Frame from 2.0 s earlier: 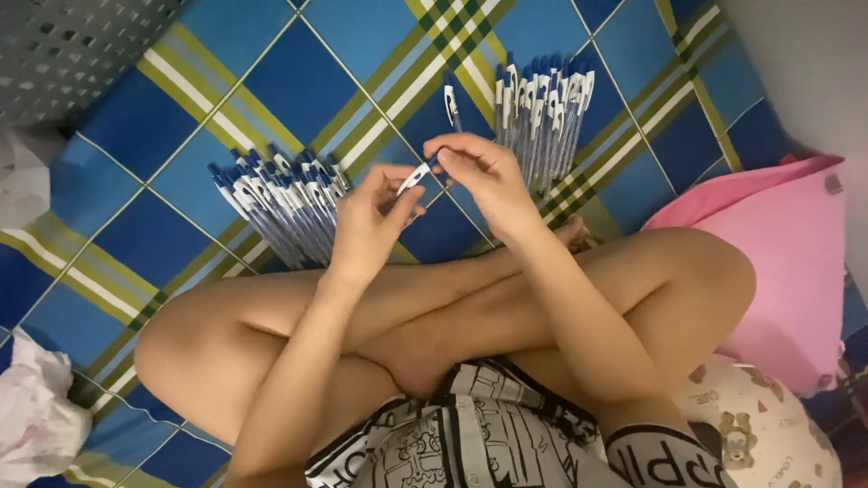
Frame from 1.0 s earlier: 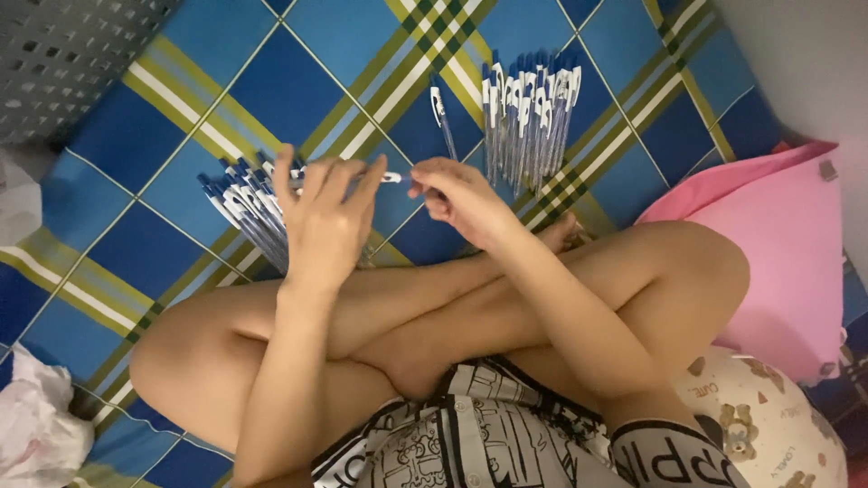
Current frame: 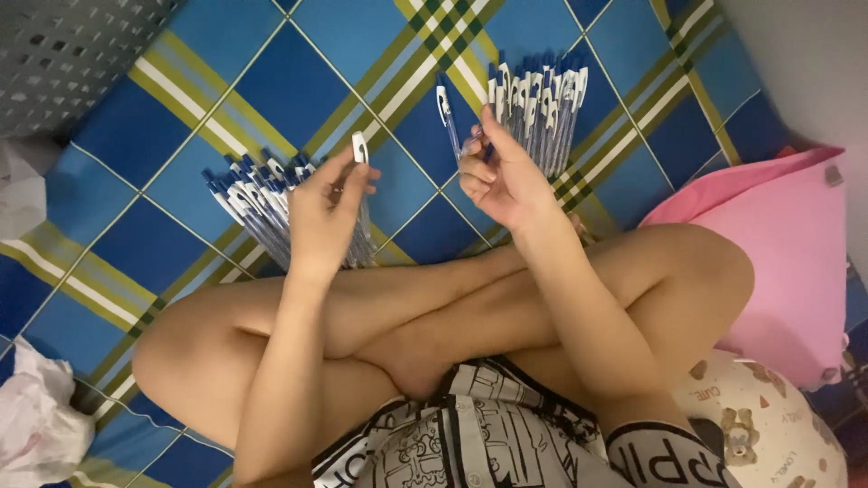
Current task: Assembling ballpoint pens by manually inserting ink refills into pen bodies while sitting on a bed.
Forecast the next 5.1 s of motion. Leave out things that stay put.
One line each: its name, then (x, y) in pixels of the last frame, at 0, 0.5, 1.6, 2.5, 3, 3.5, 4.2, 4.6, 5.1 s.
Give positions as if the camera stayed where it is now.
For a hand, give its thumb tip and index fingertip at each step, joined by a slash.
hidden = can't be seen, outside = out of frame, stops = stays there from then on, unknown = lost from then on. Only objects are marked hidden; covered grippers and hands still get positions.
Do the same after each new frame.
clear pen with white clip: (362, 163) (360, 164) (397, 183) (411, 195) (409, 200) (331, 191) hidden hidden hidden
clear pen with white clip: (448, 118) (448, 118) (448, 118) (448, 118) (448, 118) (447, 120) (378, 178) (407, 194) (404, 187)
thin blue ink refill: (477, 140) (475, 141) (431, 150) hidden hidden hidden hidden hidden hidden
left hand: (361, 165)/(359, 148) (356, 168)/(361, 152) (401, 197)/(399, 176) (414, 211)/(413, 189) (412, 209)/(411, 190) (328, 202)/(292, 148) (394, 179)/(390, 166) (417, 205)/(412, 192) (405, 191)/(414, 178)
right hand: (485, 108)/(473, 132) (482, 111)/(472, 135) (450, 137)/(426, 137) (443, 148)/(429, 146) (413, 180)/(425, 183) (457, 163)/(466, 139) (399, 213)/(398, 174) (421, 158)/(418, 156) (468, 118)/(456, 115)

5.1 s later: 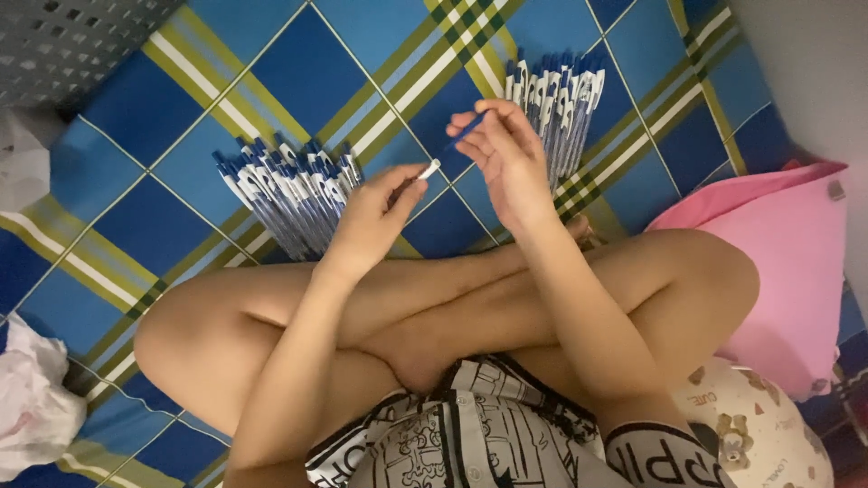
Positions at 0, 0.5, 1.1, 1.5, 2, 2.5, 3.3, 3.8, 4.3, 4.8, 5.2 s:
clear pen with white clip: (420, 178) (424, 179) (372, 151) (355, 141) (389, 158) (393, 166) (414, 180) (408, 183) (335, 175) hidden hidden
clear pen with white clip: hidden hidden hidden hidden hidden hidden hidden hidden hidden (453, 138) (413, 177)
thin blue ink refill: hidden hidden (436, 145) (445, 135) (452, 134) (460, 134) hidden hidden hidden hidden hidden
left hand: (420, 182)/(429, 170) (387, 172)/(406, 162) (361, 156)/(370, 140) (356, 148)/(358, 131) (386, 166)/(390, 150) (393, 174)/(396, 158) (412, 193)/(414, 174) (405, 195)/(406, 179) (339, 182)/(314, 134) (391, 165)/(376, 149) (421, 184)/(417, 180)
right hand: (489, 112)/(475, 109) (432, 143)/(418, 174) (455, 151)/(443, 140) (482, 118)/(468, 124) (485, 109)/(471, 125) (487, 108)/(474, 124) (457, 142)/(438, 127) (435, 155)/(433, 170) (514, 121)/(525, 113) (456, 150)/(456, 141) (424, 162)/(424, 152)

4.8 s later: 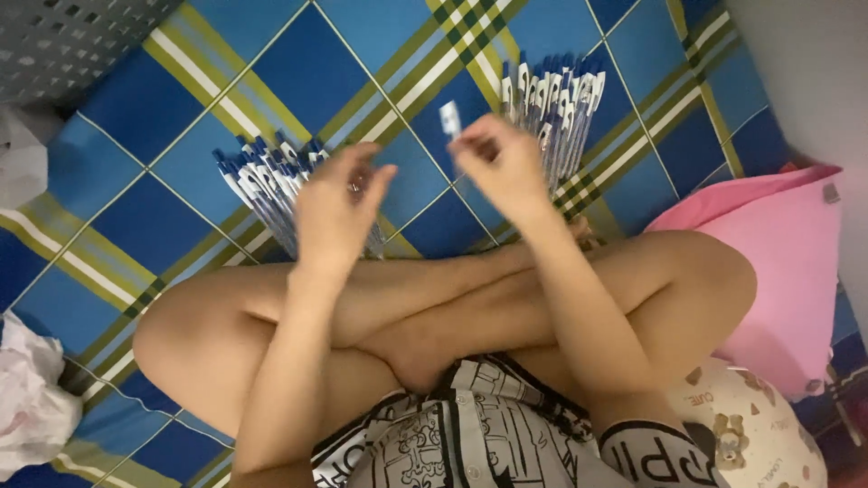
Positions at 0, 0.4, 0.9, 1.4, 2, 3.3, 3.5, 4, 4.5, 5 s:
clear pen with white clip: (454, 138) (415, 178) (427, 173) (427, 181) (400, 172) (349, 150) (381, 154) (410, 173) (421, 179) (418, 180)
thin blue ink refill: hidden hidden hidden hidden (423, 170) (454, 131) (456, 137) (470, 138) (459, 150) hidden
left hand: (393, 166)/(378, 149) (423, 184)/(418, 181) (421, 184)/(428, 168) (429, 193)/(430, 177) (390, 172)/(400, 159) (358, 149)/(348, 114) (371, 159)/(385, 149) (398, 178)/(406, 169) (413, 185)/(424, 167) (411, 193)/(421, 170)
right hand: (457, 150)/(457, 142) (426, 163)/(426, 153) (448, 144)/(436, 146) (492, 107)/(482, 113) (438, 156)/(415, 169) (491, 110)/(477, 121) (492, 109)/(478, 126) (484, 112)/(476, 132) (452, 138)/(452, 144) (467, 134)/(450, 127)

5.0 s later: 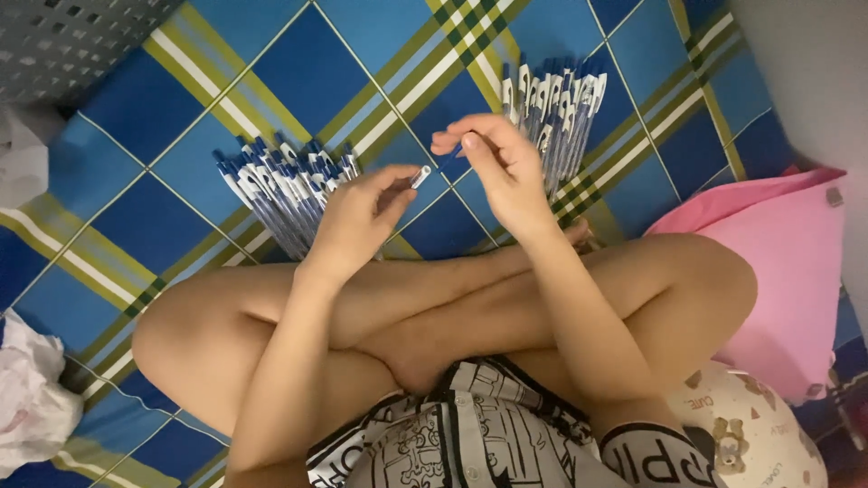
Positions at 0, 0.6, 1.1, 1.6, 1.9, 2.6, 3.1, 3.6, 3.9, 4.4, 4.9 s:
clear pen with white clip: (416, 180) (416, 193) (348, 182) hidden hidden hidden hidden hidden hidden hidden hidden
clear pen with white clip: hidden hidden hidden (451, 127) (403, 165) (427, 172) (421, 174) (417, 180) (409, 173) (380, 163) (332, 144)
thin blue ink refill: hidden hidden hidden hidden hidden hidden (456, 150) (453, 161) (441, 163) (423, 166) (425, 133)
left hand: (408, 193)/(419, 170) (414, 208)/(421, 184) (344, 182)/(330, 134) (347, 159)/(308, 130) (421, 173)/(406, 167) (420, 185)/(419, 182) (416, 187)/(412, 176) (417, 192)/(414, 182) (400, 182)/(400, 169) (370, 159)/(377, 154) (331, 145)/(329, 135)
right hand: (464, 135)/(448, 128) (430, 162)/(439, 182) (488, 133)/(509, 124) (452, 162)/(467, 135) (409, 200)/(416, 172) (474, 117)/(464, 98) (491, 114)/(491, 93) (533, 103)/(536, 63) (480, 114)/(461, 109) (430, 165)/(423, 154) (469, 124)/(458, 122)

